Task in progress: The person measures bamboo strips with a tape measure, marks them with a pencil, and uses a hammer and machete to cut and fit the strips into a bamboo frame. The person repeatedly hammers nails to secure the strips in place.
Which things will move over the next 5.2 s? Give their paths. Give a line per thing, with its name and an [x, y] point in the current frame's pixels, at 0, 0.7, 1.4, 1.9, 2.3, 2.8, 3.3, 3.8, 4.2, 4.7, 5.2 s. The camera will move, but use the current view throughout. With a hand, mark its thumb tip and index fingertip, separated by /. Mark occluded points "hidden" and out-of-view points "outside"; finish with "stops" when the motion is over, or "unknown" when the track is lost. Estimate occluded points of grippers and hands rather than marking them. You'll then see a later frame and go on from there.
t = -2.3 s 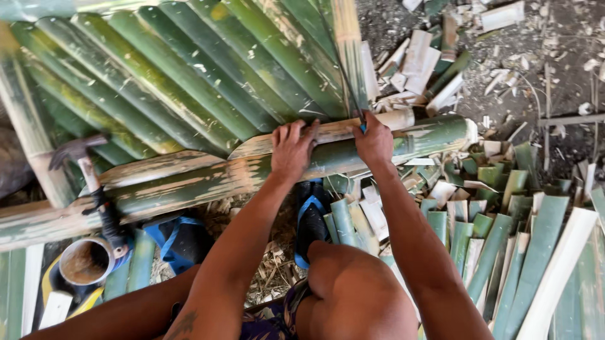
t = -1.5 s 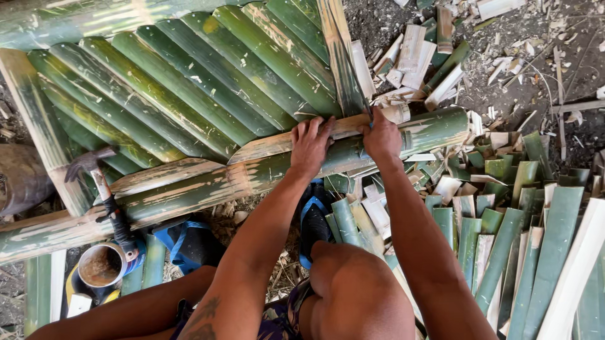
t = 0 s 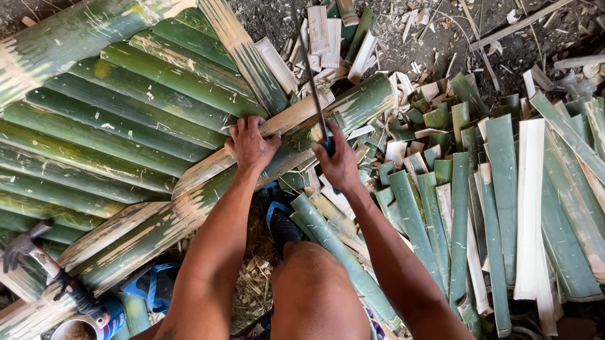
machete with blue handle: [319, 109] [312, 127] [302, 137] [314, 128] [311, 88] [313, 104] [319, 114] [321, 94] [305, 125] [306, 120] [298, 104]
pale tapered bamboo strip: [255, 137] [257, 139] [284, 161] [298, 149] [306, 154] [310, 147] [291, 176] [255, 134] [260, 132] stops
left hand: [277, 142]/[261, 124] [279, 140]/[265, 123] [309, 153]/[288, 129] [275, 188]/[272, 175] [294, 186]/[292, 170] [301, 184]/[300, 168] [292, 194]/[295, 179] [271, 130]/[276, 125] [271, 134]/[271, 131] [273, 139]/[271, 137] [275, 138]/[273, 139]
right hand: [317, 150]/[328, 134] [322, 177]/[328, 165] [314, 167]/[321, 158] [319, 156]/[327, 154] [323, 144]/[334, 136] [327, 146]/[339, 140] [329, 155]/[341, 151] [336, 153]/[344, 144] [321, 151]/[331, 147] stops

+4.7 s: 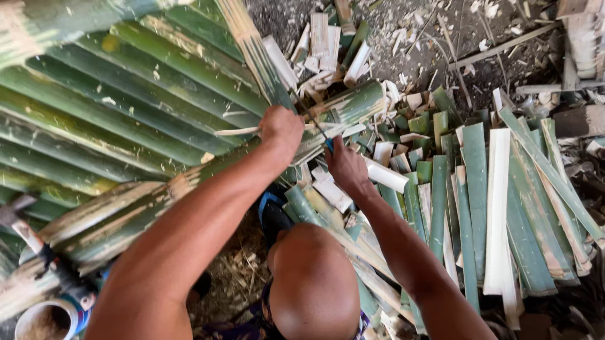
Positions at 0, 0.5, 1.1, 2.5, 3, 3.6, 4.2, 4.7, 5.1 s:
machete with blue handle: [314, 123] [311, 107] [306, 111] [319, 118] [291, 114] [323, 130] [332, 126] [345, 127] [346, 121]
pale tapered bamboo strip: [272, 129] [270, 133] [266, 129] [256, 124] [278, 159] [225, 158] [227, 156] [228, 154] [225, 163]
left hand: [283, 138]/[281, 135] [284, 137]/[281, 138] [284, 133]/[282, 138] [276, 126]/[277, 126] [276, 166]/[278, 156] [235, 157]/[237, 135] [238, 158]/[233, 138] [241, 157]/[233, 137] [89, 178]/[78, 154]
right hand: [329, 152]/[339, 146] [330, 153]/[339, 145] [325, 153]/[336, 150] [329, 150]/[339, 147] [308, 170]/[310, 177] [321, 169]/[323, 177] [324, 173]/[326, 178] [330, 173]/[348, 163] [203, 154]/[194, 143]

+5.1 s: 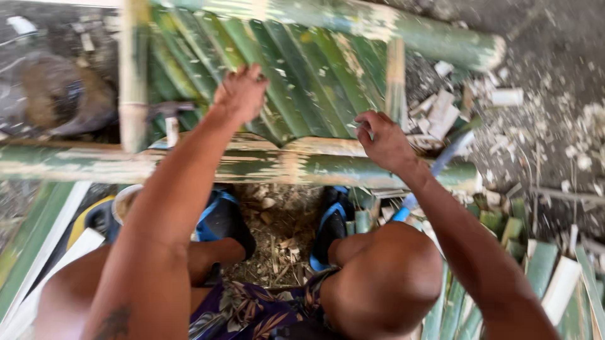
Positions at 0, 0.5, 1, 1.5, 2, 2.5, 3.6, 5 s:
claw hammer: [172, 132] [172, 132] [185, 155] [217, 154] [323, 154] [417, 184] [393, 171] [390, 178]
left hand: [257, 102]/[260, 83] [118, 147]/[118, 147] [161, 196]/[163, 196] [137, 206]/[141, 202] [167, 125]/[166, 122] [365, 146]/[365, 145] [368, 154]/[367, 149] [349, 155]/[360, 137]
right hand: [359, 128]/[359, 117] [179, 154]/[170, 137] [164, 173]/[167, 161] [204, 166]/[201, 143] [313, 164]/[315, 156] [417, 182]/[419, 169] [395, 175]/[396, 147] [391, 181]/[392, 154]

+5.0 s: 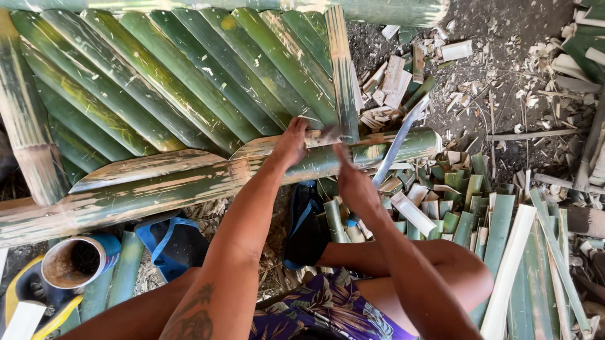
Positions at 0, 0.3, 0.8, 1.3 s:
claw hammer: [346, 165] [359, 157] [342, 163] [290, 176]
pale tapered bamboo strip: [284, 144] [283, 146] [278, 150] [271, 154]
left hand: [300, 147]/[307, 126] [272, 156]/[279, 134] [272, 160]/[274, 136] [239, 170]/[239, 169]
right hand: [346, 171]/[342, 143] [355, 159]/[366, 132] [338, 172]/[335, 140] [289, 178]/[272, 154]

